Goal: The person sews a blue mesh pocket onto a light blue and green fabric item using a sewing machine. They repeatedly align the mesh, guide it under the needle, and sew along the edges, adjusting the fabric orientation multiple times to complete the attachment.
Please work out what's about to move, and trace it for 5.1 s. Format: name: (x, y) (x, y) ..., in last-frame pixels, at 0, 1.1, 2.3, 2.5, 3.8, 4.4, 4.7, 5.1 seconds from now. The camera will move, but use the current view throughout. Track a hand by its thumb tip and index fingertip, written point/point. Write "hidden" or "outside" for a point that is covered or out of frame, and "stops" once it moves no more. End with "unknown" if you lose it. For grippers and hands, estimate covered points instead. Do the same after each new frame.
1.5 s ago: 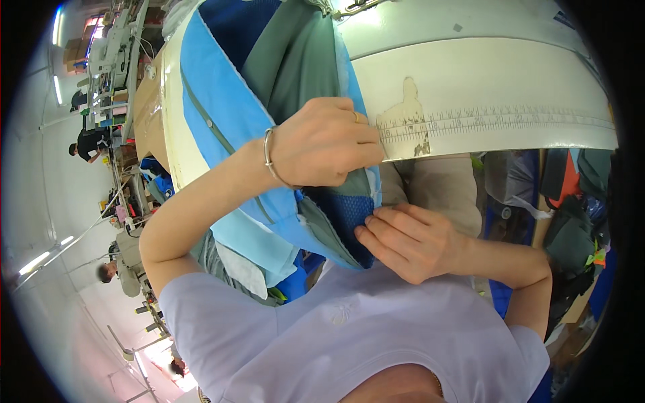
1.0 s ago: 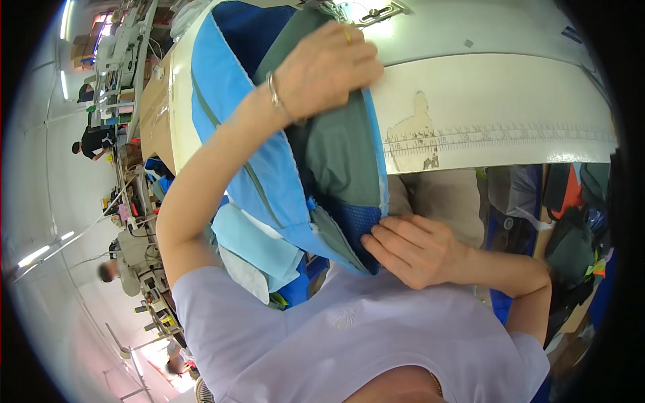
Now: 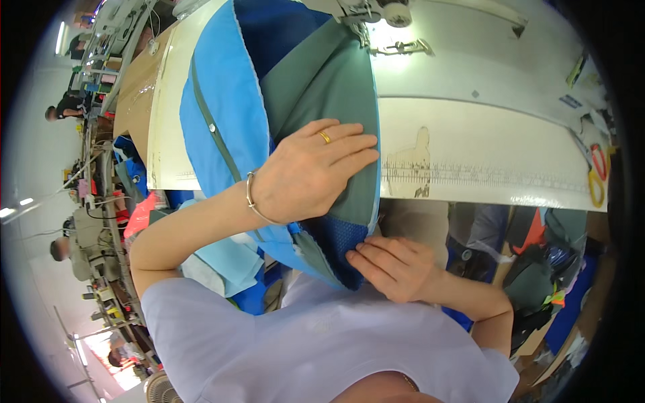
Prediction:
light blue and green fabric bag with blue mesh pockets: (282, 126) (282, 124) (258, 161) (267, 163) (286, 182) (289, 191) (290, 196) (291, 187)
left hand: (345, 168)/(374, 151) (242, 81)/(259, 76) (154, 147)/(155, 133) (115, 182)/(110, 156) (361, 117)/(377, 122) (350, 135)/(369, 139) (347, 134)/(363, 113) (349, 137)/(370, 120)
right hand: (365, 265)/(356, 252) (366, 210)/(350, 185) (319, 293)/(311, 286) (322, 296)/(313, 287) (331, 334)/(331, 329) (330, 324)/(335, 322) (331, 330)/(339, 330) (332, 315)/(338, 312)

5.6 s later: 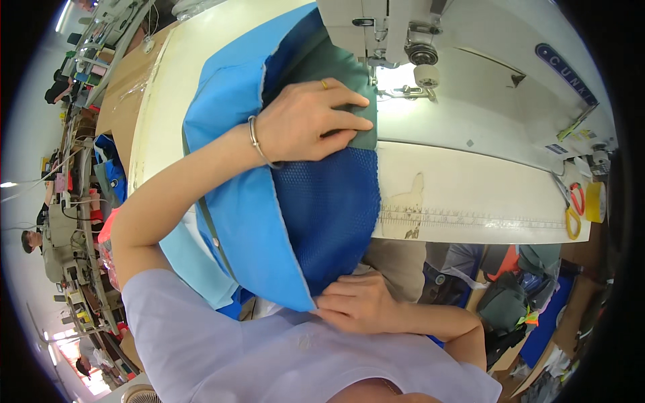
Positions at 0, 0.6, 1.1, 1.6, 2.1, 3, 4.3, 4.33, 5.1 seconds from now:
light blue and green fabric bag with blue mesh pockets: (282, 176) (271, 143) (277, 213) (283, 162) (269, 146) (280, 197) (283, 139) (282, 141) (286, 137)
left hand: (343, 130)/(364, 125) (341, 194)/(363, 138) (343, 168)/(374, 160) (330, 239)/(346, 238) (327, 196)/(357, 151) (354, 171)/(369, 119) (311, 216)/(349, 181) (309, 214)/(348, 181) (334, 186)/(360, 179)
right hand: (315, 310)/(317, 304) (332, 302)/(326, 287) (328, 309)/(321, 295) (331, 310)/(330, 296) (335, 299)/(331, 285) (337, 288)/(329, 278) (343, 266)/(336, 251) (343, 267)/(336, 251) (345, 278)/(343, 263)

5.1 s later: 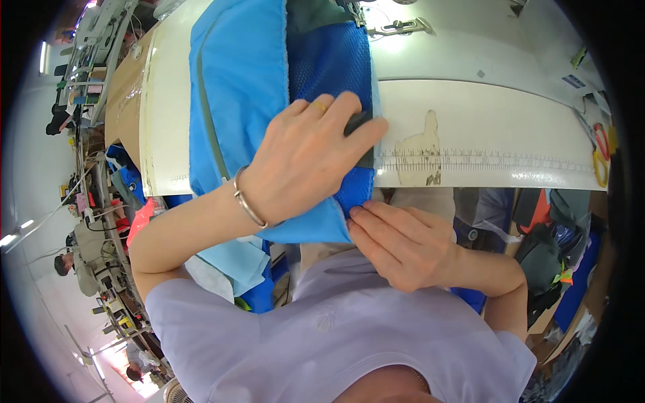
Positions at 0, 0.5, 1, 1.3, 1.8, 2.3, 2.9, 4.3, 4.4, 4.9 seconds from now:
light blue and green fabric bag with blue mesh pockets: (277, 96) (283, 104) (284, 105) (283, 110) (281, 98) (275, 71) (274, 62) (266, 15) (268, 16) (256, 33)
left hand: (339, 139)/(366, 126) (353, 166)/(386, 147) (325, 180)/(356, 159) (341, 178)/(371, 149) (357, 176)/(383, 141) (357, 120)/(384, 90) (341, 115)/(355, 86) (336, 68)/(351, 51) (337, 69)/(354, 48) (340, 58)/(352, 45)
right hand: (366, 238)/(361, 221) (368, 237)/(363, 218) (374, 231)/(368, 215) (377, 230)/(370, 215) (383, 234)/(372, 215) (388, 186)/(372, 164) (387, 175)/(372, 152) (382, 133)/(368, 113) (382, 131)/(368, 113) (375, 130)/(368, 116)

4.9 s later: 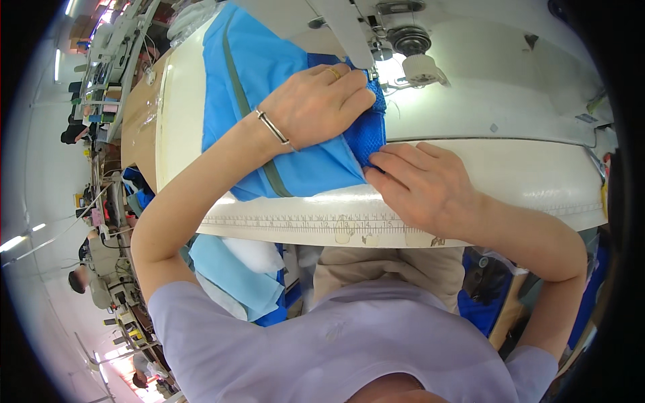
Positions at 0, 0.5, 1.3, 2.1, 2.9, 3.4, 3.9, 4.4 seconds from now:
light blue and green fabric bag with blue mesh pockets: (267, 86) (267, 88) (270, 89) (274, 88) (271, 79) (269, 78) (264, 71) (264, 80)
left hand: (353, 109)/(365, 97) (336, 118)/(365, 109) (348, 120)/(367, 107) (354, 117)/(370, 105) (351, 95)/(370, 87) (350, 87)/(367, 85) (343, 76)/(349, 80) (341, 81)/(347, 88)
right hand: (385, 187)/(379, 173) (386, 189)/(379, 176) (385, 188)/(385, 180) (391, 181)/(380, 163) (391, 171)/(383, 142) (392, 164)/(385, 134) (430, 50)/(435, 33) (429, 41)/(436, 30)

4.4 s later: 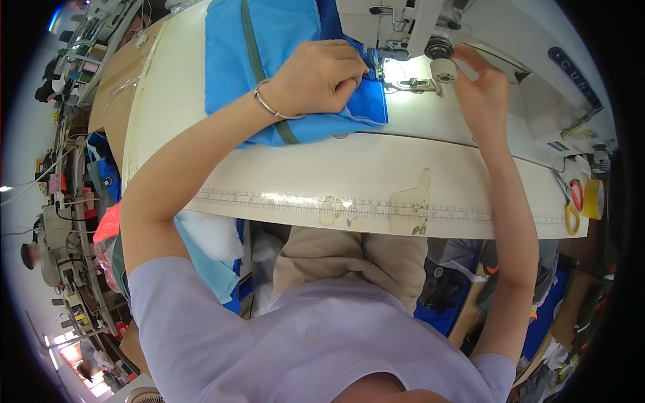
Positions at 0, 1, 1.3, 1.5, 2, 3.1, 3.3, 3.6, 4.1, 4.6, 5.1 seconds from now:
light blue and green fabric bag with blue mesh pockets: (272, 55) (249, 49) (219, 118) (211, 122) (196, 124) (82, 332) (169, 287) (250, 210) (232, 184) (245, 168) (242, 181)
left hand: (345, 73)/(348, 80) (316, 75)/(323, 74) (277, 155)/(283, 158) (274, 166)/(285, 166) (245, 206)/(239, 192) unknown
right hand: (434, 56)/(440, 50) (406, 112)/(398, 103) (406, 108)/(401, 99) (406, 114)/(399, 101) (416, 162)/(414, 146) (186, 272)/(111, 242) (226, 249)/(207, 217) (287, 227)/(275, 221) (296, 239)/(295, 241) (294, 283)/(295, 259) (298, 264)/(292, 258)

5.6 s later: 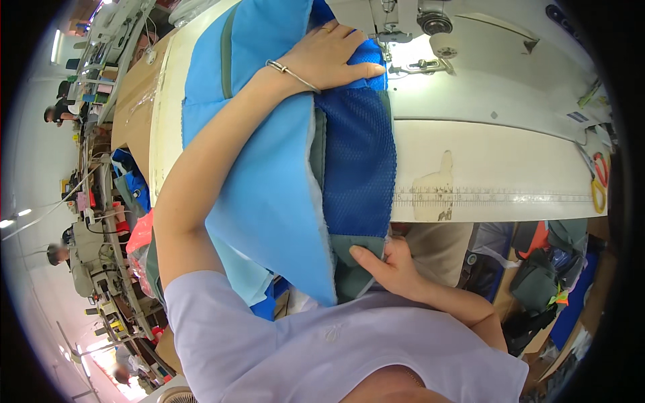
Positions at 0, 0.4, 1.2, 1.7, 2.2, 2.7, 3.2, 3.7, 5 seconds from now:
light blue and green fabric bag with blue mesh pockets: (292, 151) (299, 146) (300, 160) (300, 155) (300, 155) (297, 157) (301, 164) (301, 156) (295, 136)
left hand: (376, 75)/(361, 38) (366, 51)/(359, 41) (379, 88)/(373, 79) (377, 92)/(373, 85) (379, 93)/(380, 97) (381, 104)/(385, 104) (383, 102)/(382, 89) (376, 93)/(376, 90) (378, 84)/(354, 79)
right hand: (351, 252)/(350, 254) (362, 236)/(358, 242) (354, 237)/(361, 243) (405, 109)/(409, 98) (395, 112)/(395, 100) (396, 109)/(393, 93) (402, 101)/(403, 95) (403, 99)/(406, 97) (402, 142)/(396, 135)

